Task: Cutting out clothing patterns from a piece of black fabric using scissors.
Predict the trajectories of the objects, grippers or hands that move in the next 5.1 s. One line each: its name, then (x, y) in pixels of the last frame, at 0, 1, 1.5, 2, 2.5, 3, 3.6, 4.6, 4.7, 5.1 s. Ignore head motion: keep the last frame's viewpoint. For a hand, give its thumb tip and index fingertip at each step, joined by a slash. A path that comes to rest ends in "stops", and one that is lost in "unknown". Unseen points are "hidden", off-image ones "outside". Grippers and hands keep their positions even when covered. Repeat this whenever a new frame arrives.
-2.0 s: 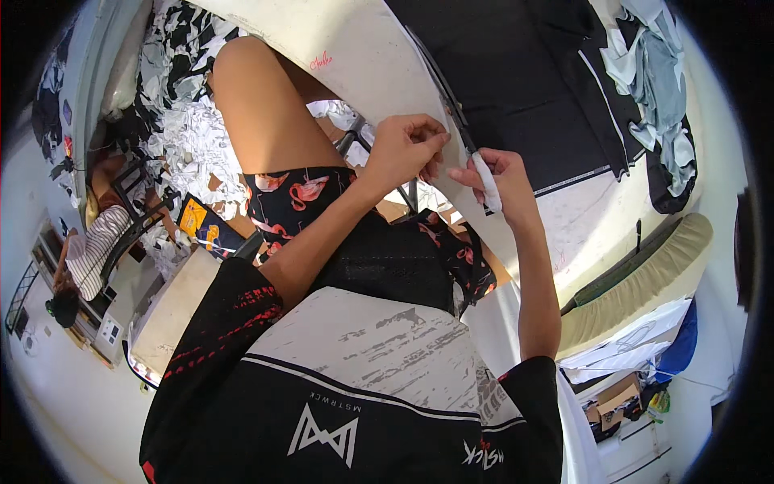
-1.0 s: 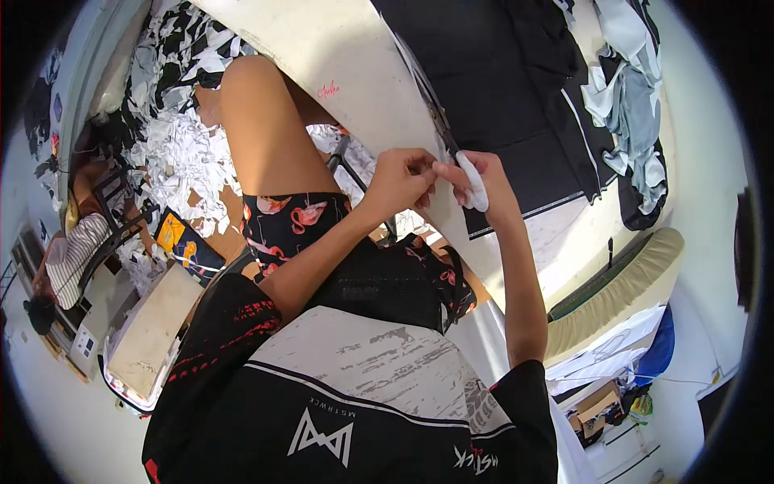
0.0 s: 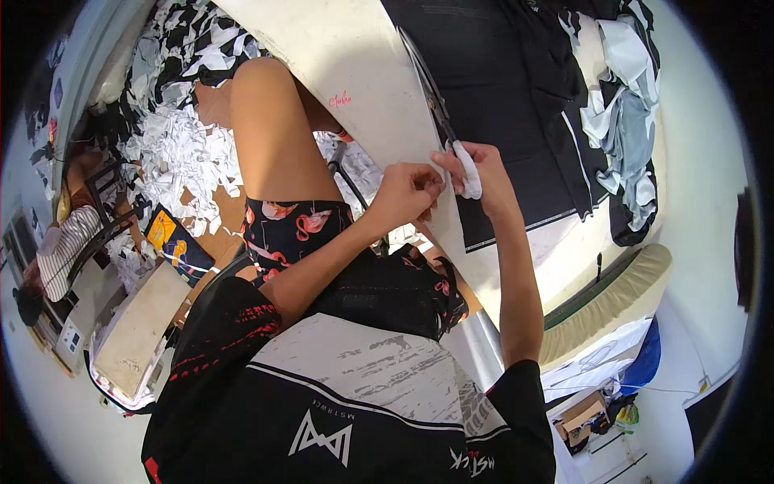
large scissors with white-wrapped handles: (445, 123) (443, 127) (442, 127) (536, 198) (506, 254) (459, 198) (456, 191) (447, 188) (445, 185) (441, 180)
black printed fabric panel with white margins: (496, 91) (494, 65) (488, 54) (485, 59) (490, 94) (487, 93) (482, 88) (482, 104) stops
left hand: (442, 185)/(439, 193) (442, 187)/(440, 194) (443, 183)/(441, 189) (377, 164)/(374, 165) (386, 166)/(380, 159) (400, 122)/(403, 125) (410, 105)/(410, 115) (401, 105)/(402, 110) stops
right hand: (433, 158)/(441, 167) (429, 159)/(442, 167) (428, 162)/(438, 166) (500, 214)/(509, 210) (472, 274)/(487, 276) (455, 241)/(463, 244) (451, 241)/(461, 238) (443, 242)/(455, 238) (441, 238)/(452, 234) (433, 233)/(448, 229)

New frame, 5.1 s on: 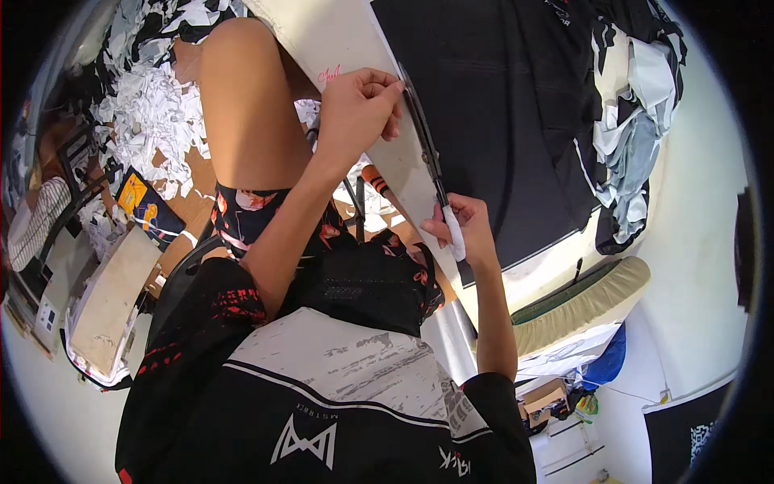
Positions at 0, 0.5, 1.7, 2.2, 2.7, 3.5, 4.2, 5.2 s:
large scissors with white-wrapped handles: (433, 168) (435, 156) (426, 136) (421, 115) (418, 104) (422, 84) (414, 53) (504, 120)
black printed fabric panel with white margins: (493, 94) (497, 87) (491, 92) (494, 91) (495, 82) (495, 83) (496, 80) (522, 115)
right hand: (419, 225)/(435, 222) (423, 214)/(438, 213) (409, 197)/(432, 202) (404, 175)/(422, 182) (396, 161)/(420, 170) (414, 139)/(430, 149) (415, 89)/(429, 113) (453, 167)/(473, 182)

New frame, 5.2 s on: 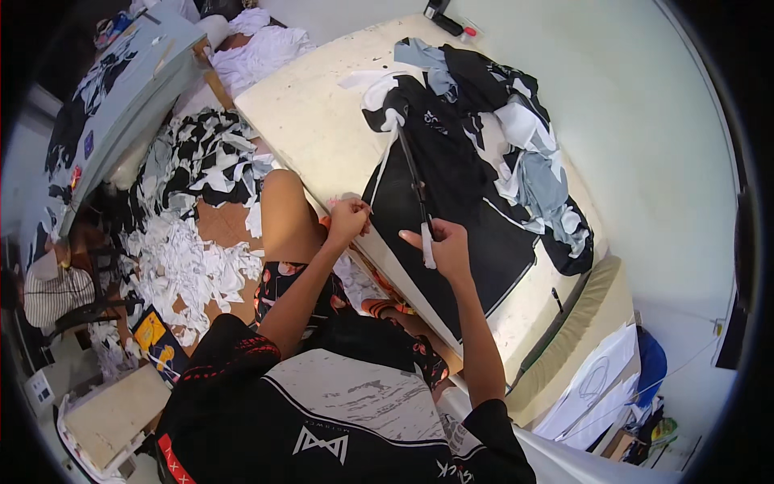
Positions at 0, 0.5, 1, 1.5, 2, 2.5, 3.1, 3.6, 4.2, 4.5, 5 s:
large scissors with white-wrapped handles: (421, 196) (406, 229) (497, 276) (537, 291) (432, 340) (416, 301) (414, 293) (412, 294) (416, 301) (421, 302) (425, 287)
black printed fabric panel with white margins: (450, 206) (439, 191) (432, 197) (462, 233) (473, 240) (472, 241) (470, 242) (469, 243) (469, 241) (469, 238) (465, 234)
left hand: (369, 207)/(370, 212) (362, 143)/(371, 139) (320, 175)/(322, 176) (391, 184)/(389, 155) (403, 209)/(404, 179) (402, 226)/(391, 196) unknown
right hand: (403, 232)/(421, 241) (396, 274)/(411, 269) (476, 305)/(502, 290) (517, 298)/(526, 306) (425, 368)/(427, 373) (402, 321)/(397, 329) (397, 313)/(395, 322) (392, 314)/(392, 322) (397, 333)/(403, 339) (407, 331)/(411, 337) (415, 319)/(423, 326)

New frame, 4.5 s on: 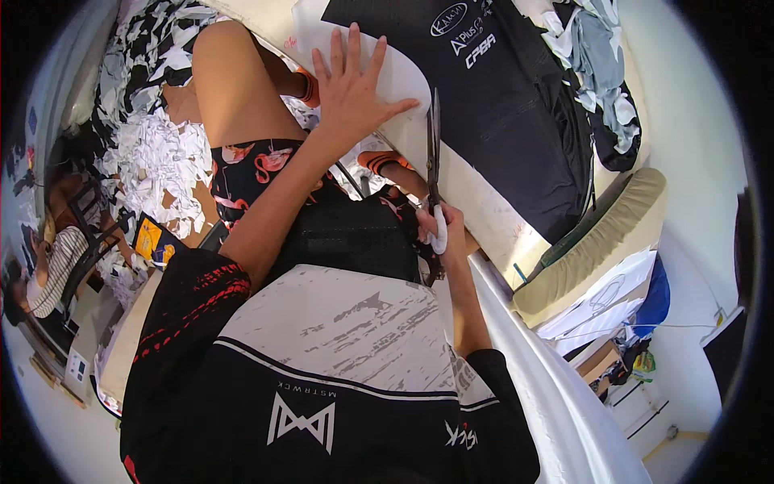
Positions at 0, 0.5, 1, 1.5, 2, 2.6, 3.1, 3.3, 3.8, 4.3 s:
large scissors with white-wrapped handles: (434, 169) (441, 150) (450, 149) (442, 126) (450, 130) (444, 109) (438, 95) (439, 95) (425, 81) (420, 71)
black printed fabric panel with white margins: (508, 94) (503, 88) (496, 86) (490, 83) (482, 81) (479, 76) (470, 73) (469, 72) (460, 65) (453, 57)
right hand: (415, 208)/(420, 214) (426, 193)/(436, 203) (444, 197)/(460, 202) (440, 181)/(458, 183) (453, 180)/(472, 177) (454, 159)/(473, 155) (455, 148)/(471, 139) (457, 147)/(477, 138) (447, 133)/(472, 120) (445, 120)/(470, 105)

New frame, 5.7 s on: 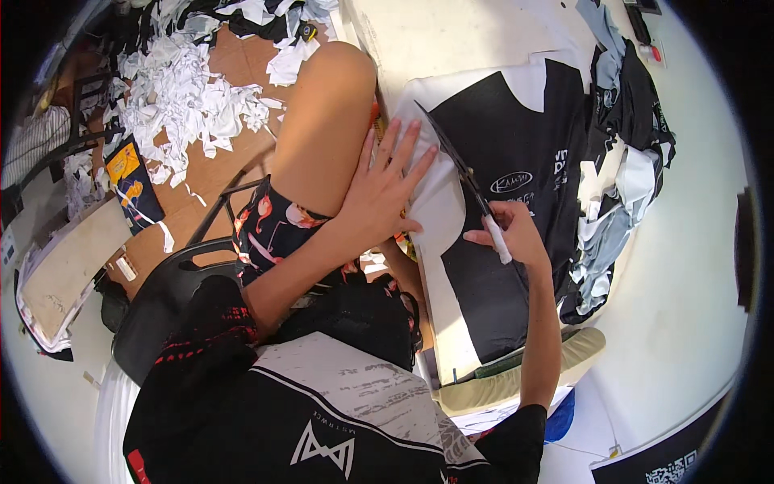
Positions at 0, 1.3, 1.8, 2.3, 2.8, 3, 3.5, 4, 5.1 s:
large scissors with white-wrapped handles: (467, 179) (531, 246) (531, 339) (532, 332) (537, 330) (554, 334) (551, 317) (538, 321) (432, 342)
black printed fabric panel with white margins: (518, 212) (513, 236) (514, 240) (500, 257) (504, 248) (514, 250) (525, 254) (527, 262) (539, 291)
left hand: (414, 228)/(438, 151) (411, 240)/(431, 193) (463, 194)/(491, 159) (475, 196)/(495, 169) (539, 187)/(563, 161) (555, 184)/(575, 159) (437, 208)/(474, 191) (458, 300)/(491, 285) (434, 248)/(465, 224)
right hand: (467, 238)/(485, 233) (494, 254)/(503, 255) (512, 325)/(515, 338) (512, 329)/(515, 340) (516, 329)/(526, 335) (536, 326)/(541, 335) (532, 311)/(535, 319) (520, 314)/(526, 322) (413, 365)/(408, 364)

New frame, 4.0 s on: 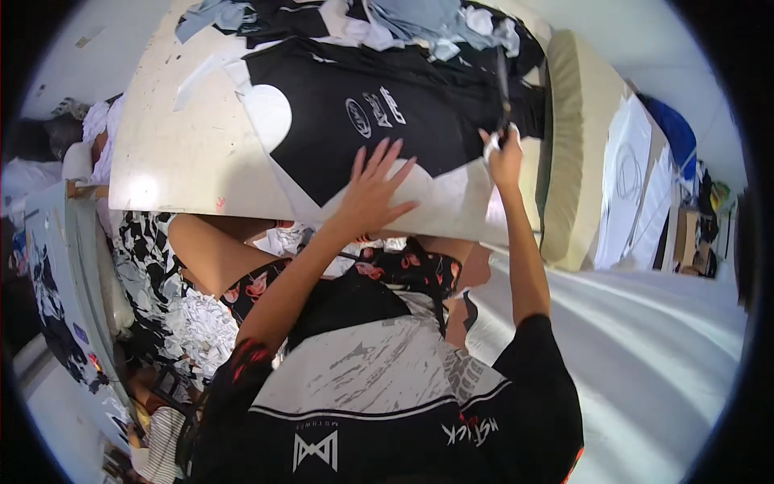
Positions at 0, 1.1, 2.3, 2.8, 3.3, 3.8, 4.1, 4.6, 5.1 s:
large scissors with white-wrapped handles: (504, 111) (458, 246) (404, 237) (408, 244) (410, 245) (408, 242) (416, 245) (404, 241) (409, 243)
black printed fabric panel with white margins: (405, 111) (412, 111) (410, 126) (408, 128) stops
left hand: (408, 201)/(404, 161) (331, 209)/(312, 177) (342, 246)/(350, 227) (339, 245)/(348, 223) (339, 243)/(350, 223) (342, 243)/(346, 226) (340, 243)/(347, 225) (340, 243)/(348, 225) (340, 245)/(342, 231)
right hand: (485, 131)/(503, 126) (466, 279)/(470, 282) (423, 280)/(433, 275) (428, 288)/(444, 281) (430, 290)/(444, 285) (426, 286)/(440, 280) (434, 286)/(444, 279) (423, 283)/(435, 275) (428, 286)/(439, 279)

